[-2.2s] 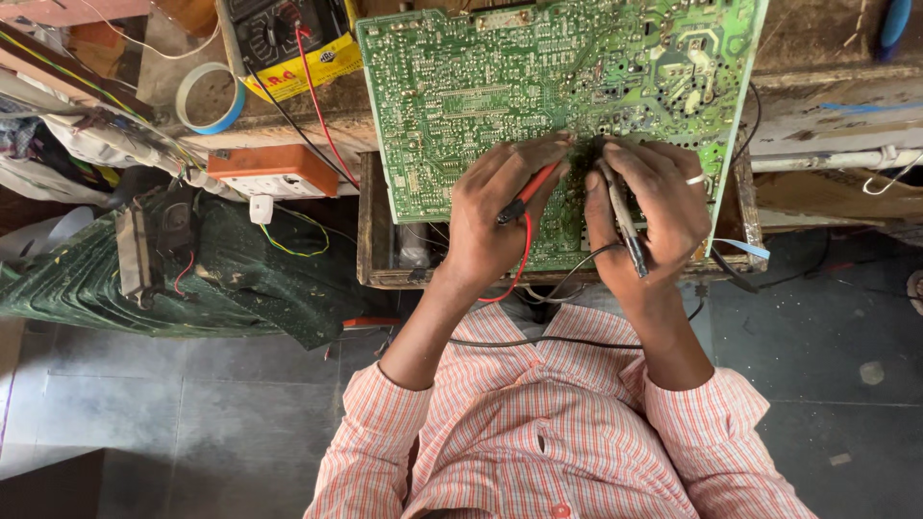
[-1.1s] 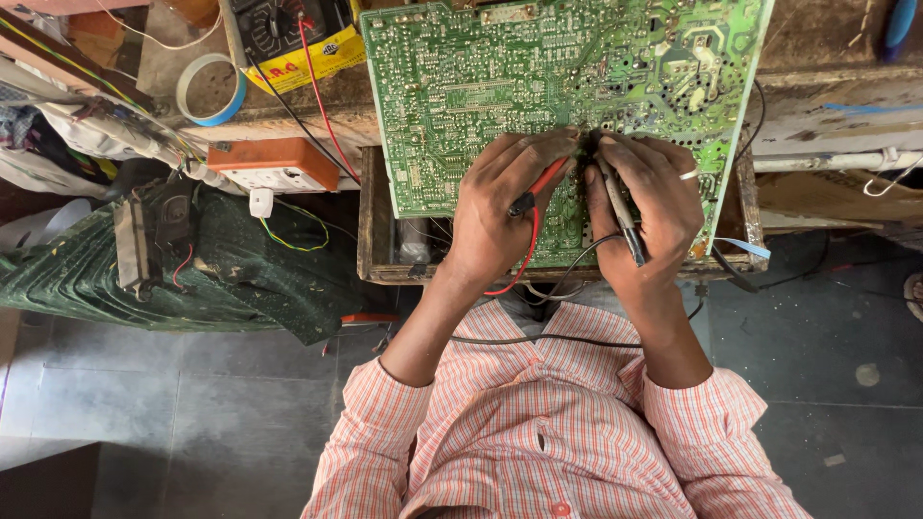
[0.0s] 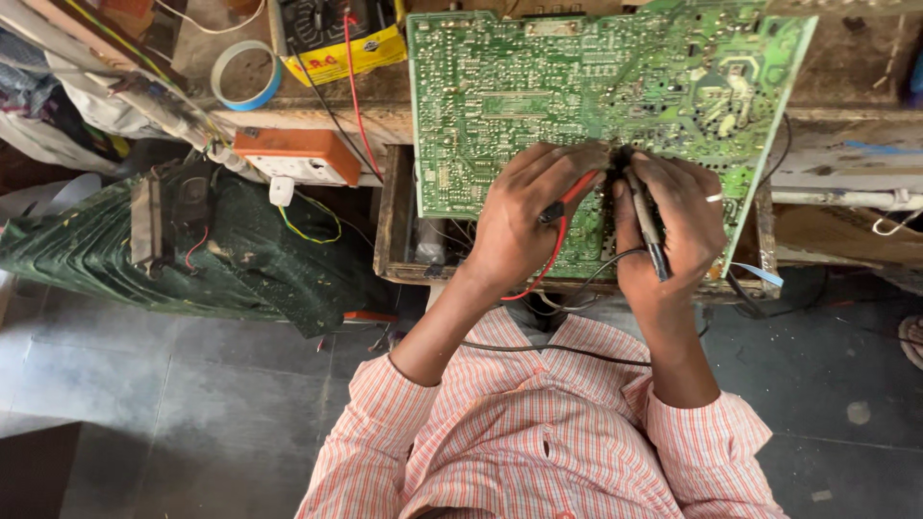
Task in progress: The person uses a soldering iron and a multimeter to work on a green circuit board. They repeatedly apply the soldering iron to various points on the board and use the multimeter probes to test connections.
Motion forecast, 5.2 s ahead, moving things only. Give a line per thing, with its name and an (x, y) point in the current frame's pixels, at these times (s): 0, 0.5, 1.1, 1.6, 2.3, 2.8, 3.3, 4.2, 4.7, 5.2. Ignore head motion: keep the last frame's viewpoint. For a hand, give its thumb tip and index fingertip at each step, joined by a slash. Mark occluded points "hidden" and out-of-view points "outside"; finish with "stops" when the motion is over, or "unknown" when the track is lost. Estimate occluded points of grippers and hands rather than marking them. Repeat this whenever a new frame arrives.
black and grey multimeter probe: (643, 216) (639, 214) (643, 221) (637, 224) (637, 214) (635, 197) (648, 215) (645, 221) (641, 219) (642, 227)
right hand: (624, 179)/(637, 162) (616, 178)/(631, 153) (619, 186)/(636, 161) (612, 188)/(630, 162) (617, 176)/(638, 155) (621, 162)/(638, 132) (632, 176)/(650, 155) (631, 182)/(649, 162) (628, 183)/(646, 156) (626, 187)/(642, 165)

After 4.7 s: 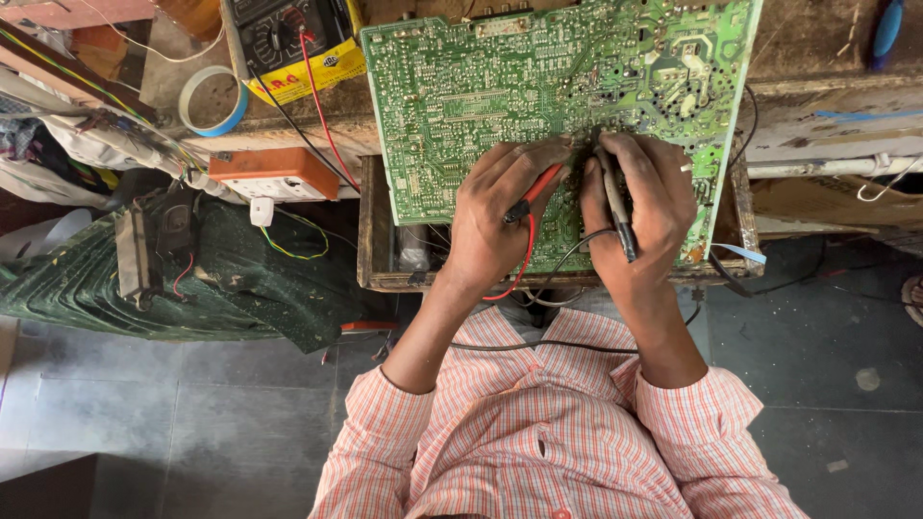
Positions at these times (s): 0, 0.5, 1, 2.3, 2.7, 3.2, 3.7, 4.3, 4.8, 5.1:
red multimeter probe: (535, 190) (533, 190) (513, 186) (428, 209) (431, 212) (430, 211) stops
black and grey multimeter probe: (614, 196) (617, 204) (626, 252) (568, 300) (647, 279) (670, 230) (674, 224) (667, 221) (660, 228) (647, 216)
left hand: (561, 179)/(561, 150) (560, 178)/(561, 151) (549, 171)/(544, 139) (450, 189)/(491, 170) (456, 191)/(492, 176) (458, 188)/(490, 173) stops
right hand: (598, 161)/(612, 131) (597, 166)/(609, 141) (581, 207)/(589, 190) (529, 275)/(530, 260) (611, 223)/(617, 220) (647, 189)/(656, 180) (645, 182)/(655, 171) (645, 179)/(653, 171) (635, 184)/(646, 174) (621, 181)/(631, 165)

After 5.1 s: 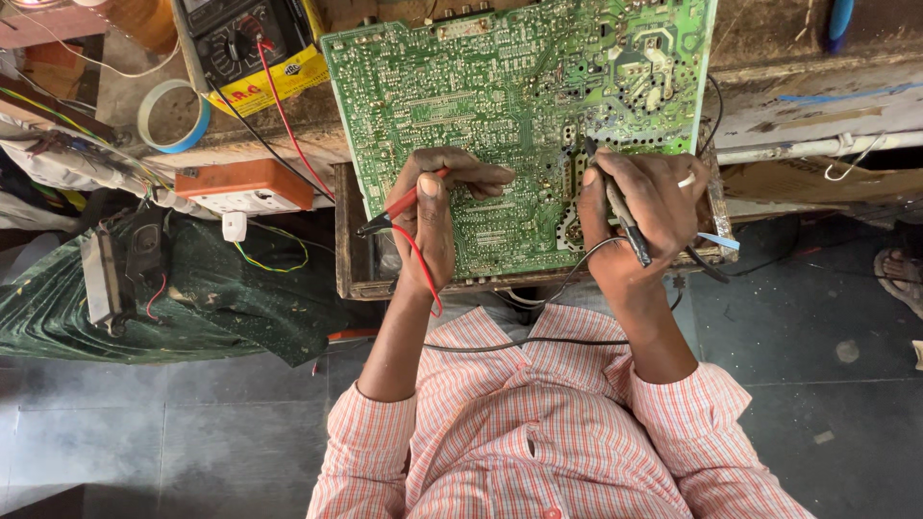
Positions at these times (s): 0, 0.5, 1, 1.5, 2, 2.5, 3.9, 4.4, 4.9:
black and grey multimeter probe: (619, 203) (618, 199) (614, 191) (615, 195) (609, 197) (607, 197) (608, 161) (598, 162) (597, 164)
right hand: (591, 171)/(600, 154) (593, 167)/(600, 152) (592, 161)/(598, 144) (589, 160)/(599, 145) (583, 163)/(591, 146) (582, 165)/(591, 149) (581, 134)/(591, 120) (577, 135)/(587, 124) (573, 140)/(582, 125)

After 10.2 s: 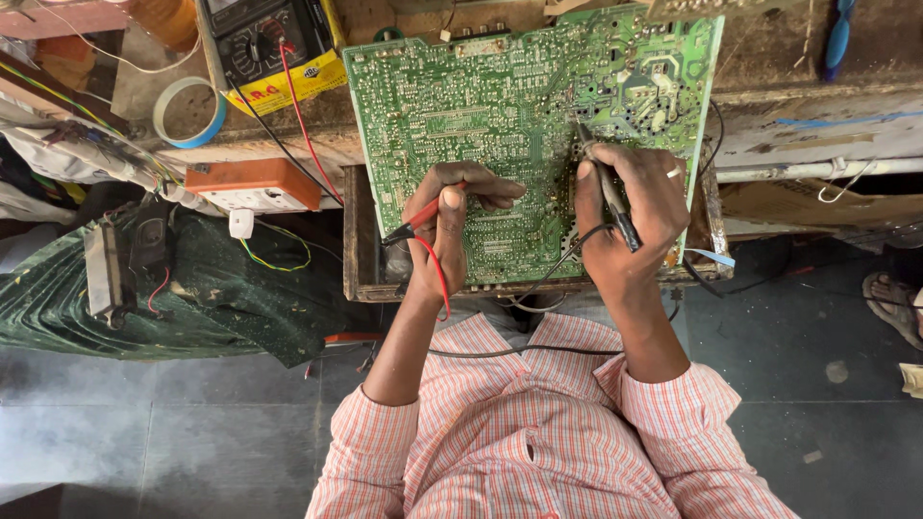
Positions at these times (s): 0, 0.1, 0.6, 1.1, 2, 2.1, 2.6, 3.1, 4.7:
red multimeter probe: (423, 215) (424, 214) (426, 213) (427, 212) (428, 215) (428, 215) (427, 214) (427, 213) (336, 361)
black and grey multimeter probe: (610, 189) (614, 192) (607, 180) (595, 167) (596, 172) (596, 172) (594, 180) (601, 180) (921, 325)
left hand: (452, 191)/(483, 178) (452, 192)/(483, 179) (455, 189)/(486, 177) (454, 188)/(487, 177) (454, 193)/(488, 177) (454, 193)/(488, 177) (455, 193)/(487, 177) (454, 193)/(488, 177) (389, 364)/(409, 351)
right hand: (589, 163)/(597, 151) (590, 165)/(601, 152) (585, 163)/(599, 146) (578, 155)/(586, 122) (576, 158)/(584, 131) (576, 157)/(584, 130) (577, 159)/(585, 135) (581, 158)/(590, 136) (897, 239)/outside

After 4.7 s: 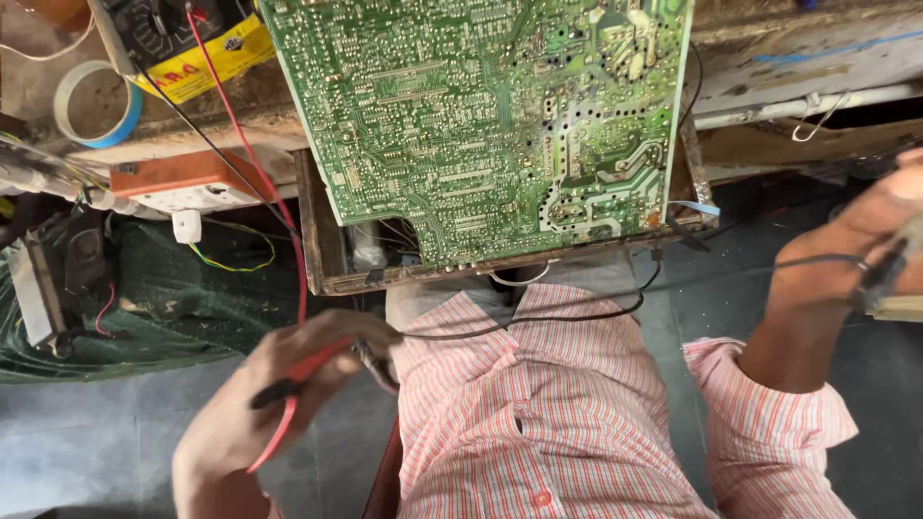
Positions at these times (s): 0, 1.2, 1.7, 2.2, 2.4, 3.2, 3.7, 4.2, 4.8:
red multimeter probe: (306, 369) (415, 284) (415, 284) (420, 280) (429, 263) stops
black and grey multimeter probe: (891, 262) hidden hidden hidden hidden (575, 147) (559, 140) stops
left hand: (366, 364)/(385, 348) (465, 260)/(485, 227) (467, 261)/(493, 231) (477, 257)/(496, 225) (480, 243)/(499, 214) (467, 226)/(481, 200) stops

